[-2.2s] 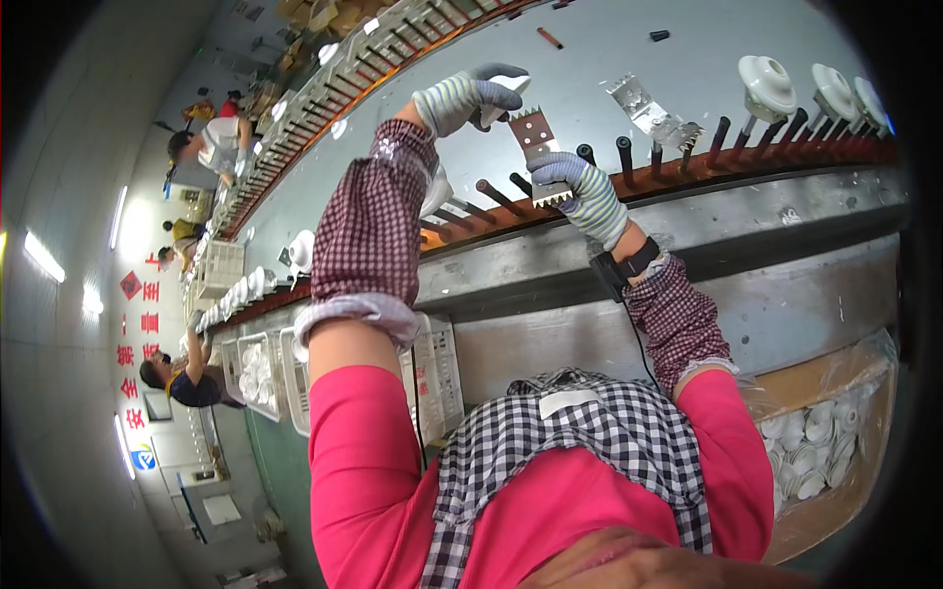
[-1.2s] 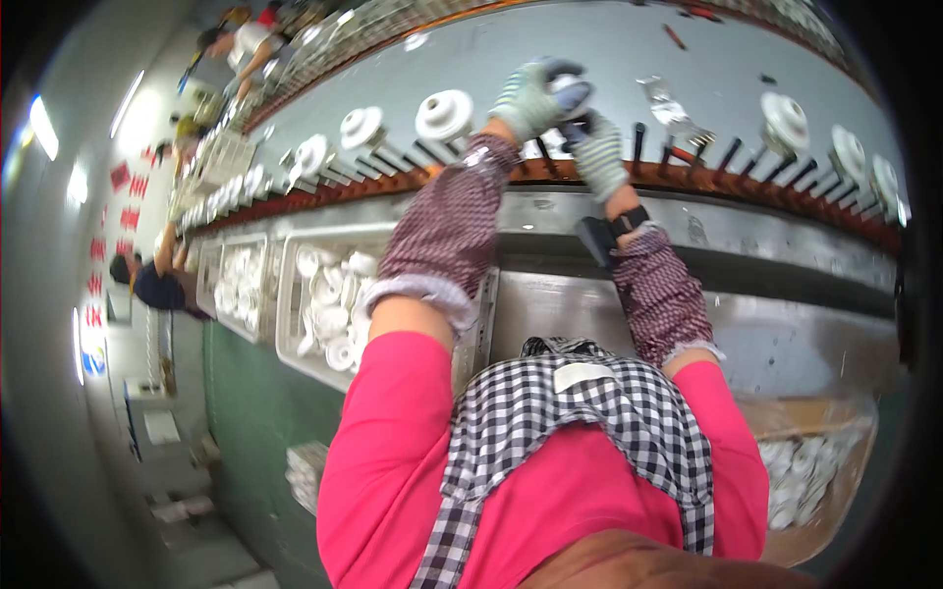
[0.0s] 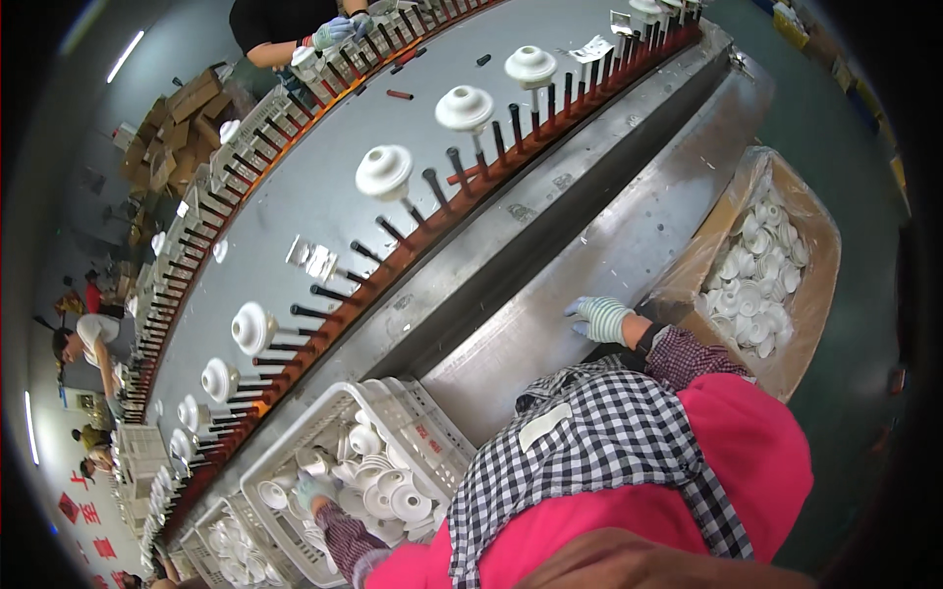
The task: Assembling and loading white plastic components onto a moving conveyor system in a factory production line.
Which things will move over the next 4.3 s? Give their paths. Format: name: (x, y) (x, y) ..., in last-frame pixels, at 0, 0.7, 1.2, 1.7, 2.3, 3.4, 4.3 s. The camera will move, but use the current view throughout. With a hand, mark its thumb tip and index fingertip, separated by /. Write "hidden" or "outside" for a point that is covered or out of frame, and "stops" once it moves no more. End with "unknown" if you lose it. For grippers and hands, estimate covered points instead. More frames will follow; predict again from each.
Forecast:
white plastic disc: hidden (618, 10) outside (560, 19) (493, 79) (422, 120) (422, 120)
white plastic disc: hidden hidden hidden hidden hidden (344, 372) (645, 61)
toothed metal spring clip: (622, 24) (622, 24) (585, 17) (550, 46) hidden hidden hidden
left hand: (335, 485)/(303, 476) (549, 82)/(508, 64) (537, 2)/(524, 11) (517, 46)/(513, 50) (494, 85)/(460, 78) (352, 404)/(344, 389) (638, 75)/(597, 80)
right hand: (576, 328)/(571, 314) (577, 57)/(577, 37) (570, 65)/(555, 57) (518, 90)/(514, 91) (494, 126)/(485, 113) (562, 247)/(556, 246) (621, 55)/(616, 36)

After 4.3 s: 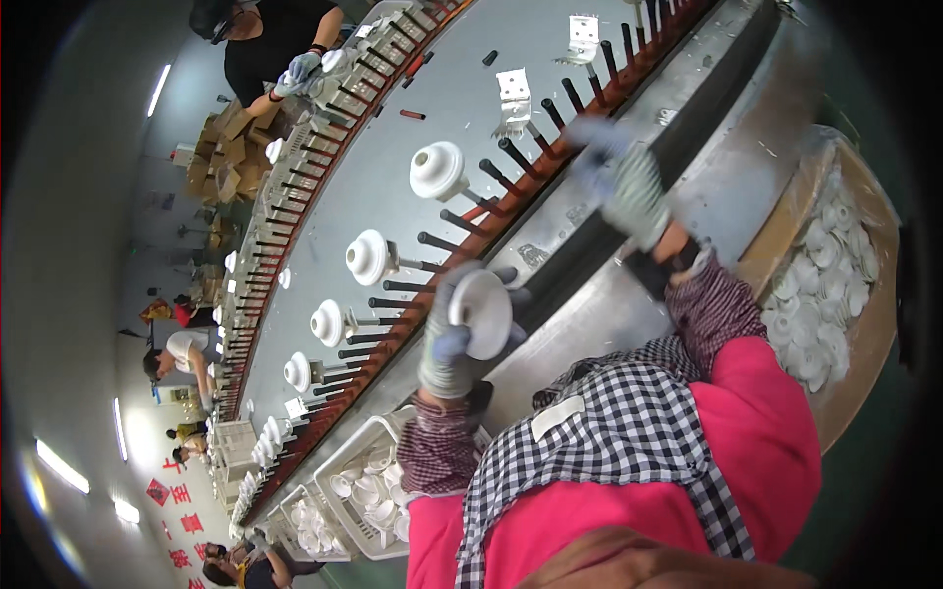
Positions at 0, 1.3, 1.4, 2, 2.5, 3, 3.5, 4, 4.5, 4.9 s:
white plastic disc: (480, 314) (452, 135) (433, 145) (277, 360) (277, 360) (277, 360) (277, 360) hidden hidden hidden
white plastic disc: hidden hidden hidden hidden (389, 420) (534, 273) (599, 184) (448, 14) (473, 8) (478, 39)
toothed metal spring clip: (581, 40) (472, 154) (460, 167) hidden hidden hidden hidden hidden hidden hidden
left hand: (469, 332)/(487, 264) (462, 126)/(452, 120) (454, 132)/(436, 127) (364, 414)/(353, 406) (381, 429)/(377, 424) (511, 279)/(492, 258) (625, 149)/(611, 138) outside outside outside
right hand: (571, 174)/(567, 137) (462, 170)/(454, 163) (455, 178)/(451, 166) (603, 226)/(599, 215) (581, 291)/(572, 279) (523, 268)/(506, 254) (615, 148)/(593, 132) outside outside (490, 32)/(484, 33)

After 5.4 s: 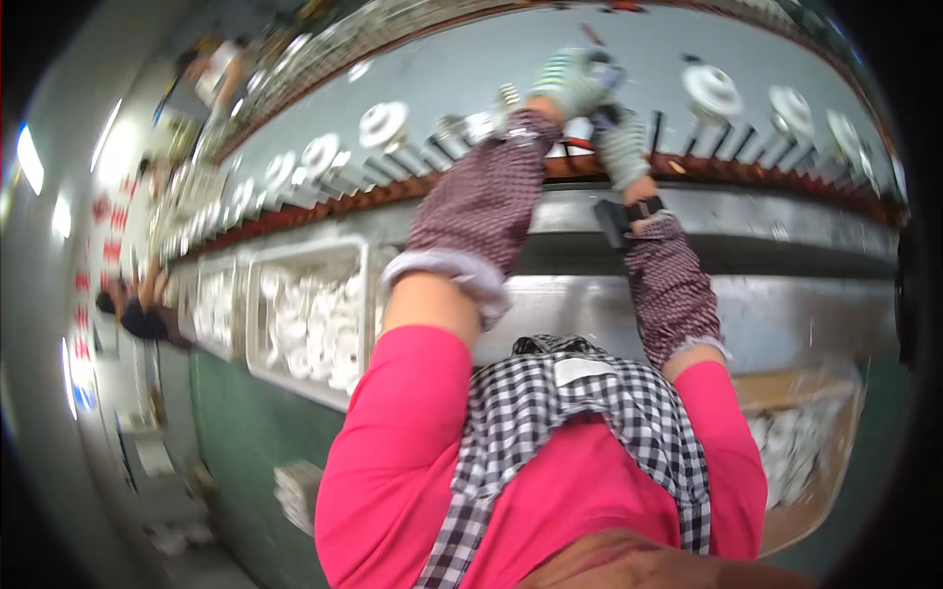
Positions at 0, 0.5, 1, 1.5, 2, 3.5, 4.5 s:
white plastic disc: (601, 77) (344, 105) (344, 105) (344, 105) hidden hidden hidden
white plastic disc: hidden hidden (340, 227) (622, 256) (766, 96) (768, 9) outside
left hand: (616, 83)/(602, 68) (357, 248)/(348, 225) (350, 226)/(349, 219) (593, 228)/(631, 239) (774, 65)/(742, 92) (786, 22)/(790, 19) (602, 29)/outside
right hand: (582, 119)/(586, 107) (638, 242)/(638, 234) (567, 246)/(570, 231) (613, 237)/(604, 222) (800, 162)/(796, 152) (787, 38)/(779, 32) (721, 39)/(717, 28)

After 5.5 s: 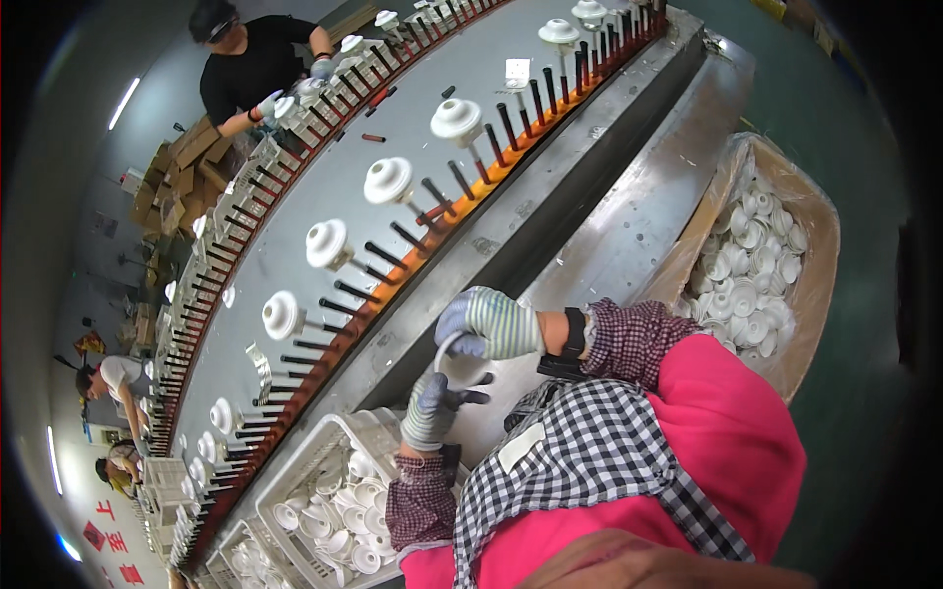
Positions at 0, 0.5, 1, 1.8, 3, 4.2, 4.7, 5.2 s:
white plastic disc: (461, 361) (508, 243) (389, 134) (390, 195) hidden (253, 309) stops
toothed metal spring clip: (516, 75) (516, 75) (452, 106) hidden hidden hidden hidden hidden
left hand: (438, 372)/(467, 349) (524, 204)/(511, 184) (425, 101)/(403, 103) (385, 172)/(373, 174) (410, 554)/(392, 564) (401, 471)/(391, 481) (418, 439)/(408, 450) (433, 400)/(425, 412)
right hand: (455, 349)/(444, 339) (519, 156)/(509, 132) (458, 154)/(446, 149) (383, 207)/(386, 210) (459, 292)/(447, 290) (425, 379)/(413, 384) (479, 342)/(459, 352) (539, 279)/(514, 302)

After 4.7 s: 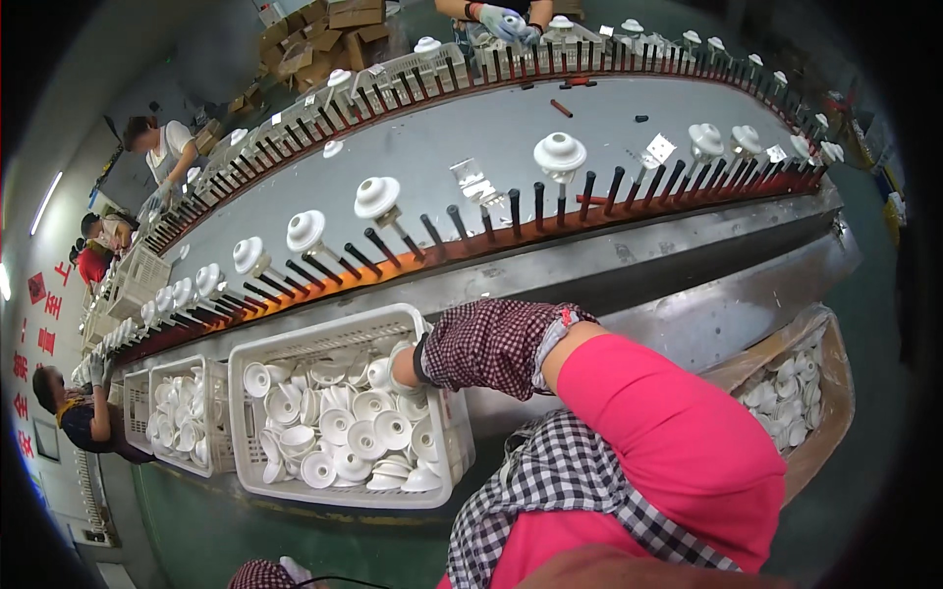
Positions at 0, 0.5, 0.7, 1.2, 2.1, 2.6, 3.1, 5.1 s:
white plastic disc: hidden (476, 400) (555, 334) (783, 217) (713, 122) (693, 136) (670, 142) (623, 97)
toothed metal spring clip: (776, 153) (776, 153) (776, 153) (776, 153) (727, 145) (690, 148) hidden hidden
left hand: (318, 445)/(310, 442) (340, 434)/(334, 431) (346, 406)/(334, 396) (747, 196)/(750, 217) (714, 122)/(692, 120) (682, 127)/(673, 127) (661, 142)/(648, 136) (774, 144)/(760, 132)
right hand: (419, 399)/(401, 392) (482, 410)/(450, 411) (535, 340)/(511, 333) (745, 219)/(739, 204) (720, 173)/(709, 164) (674, 164)/(669, 163) (631, 166)/(627, 166) (770, 150)/(770, 139)

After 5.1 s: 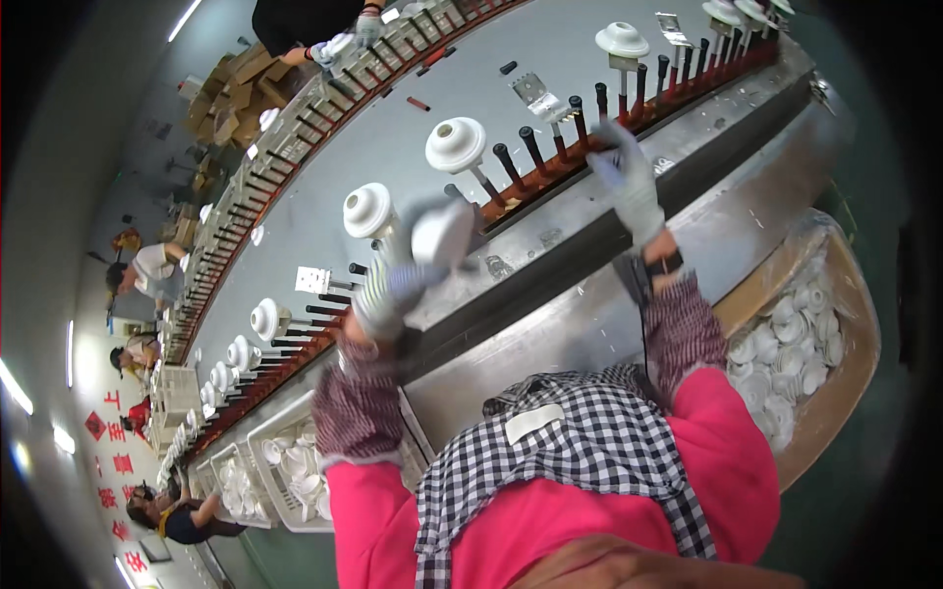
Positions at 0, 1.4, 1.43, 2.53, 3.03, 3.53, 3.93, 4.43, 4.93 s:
white plastic disc: (443, 236) (392, 196) (385, 200) (276, 278) (276, 278) (276, 278) (276, 278) (276, 278) hidden
white plastic disc: hidden hidden hidden hidden hidden (424, 320) (544, 206) (488, 36) (469, 74)
toothed metal spring clip: (539, 97) (404, 212) (398, 216) hidden hidden hidden hidden hidden hidden
toothed metal spring clip: hidden hidden hidden hidden (577, 40) (577, 40) (577, 40) (544, 36) (510, 59)
left hand: (458, 262)/(465, 202) (391, 165)/(395, 164) (389, 169)/(393, 167) (321, 372)/(311, 361) (331, 436)/(327, 434) (405, 355)/(404, 341) (530, 199)/(526, 170) (509, 34)/(489, 27) (477, 67)/(482, 62)
right hand: (574, 167)/(582, 127) (402, 221)/(404, 218) (398, 224)/(401, 220) (420, 282)/(412, 263) (477, 321)/(472, 307) (475, 275)/(473, 266) (535, 198)/(532, 190) (550, 77)/(544, 55) (512, 102)/(503, 99)

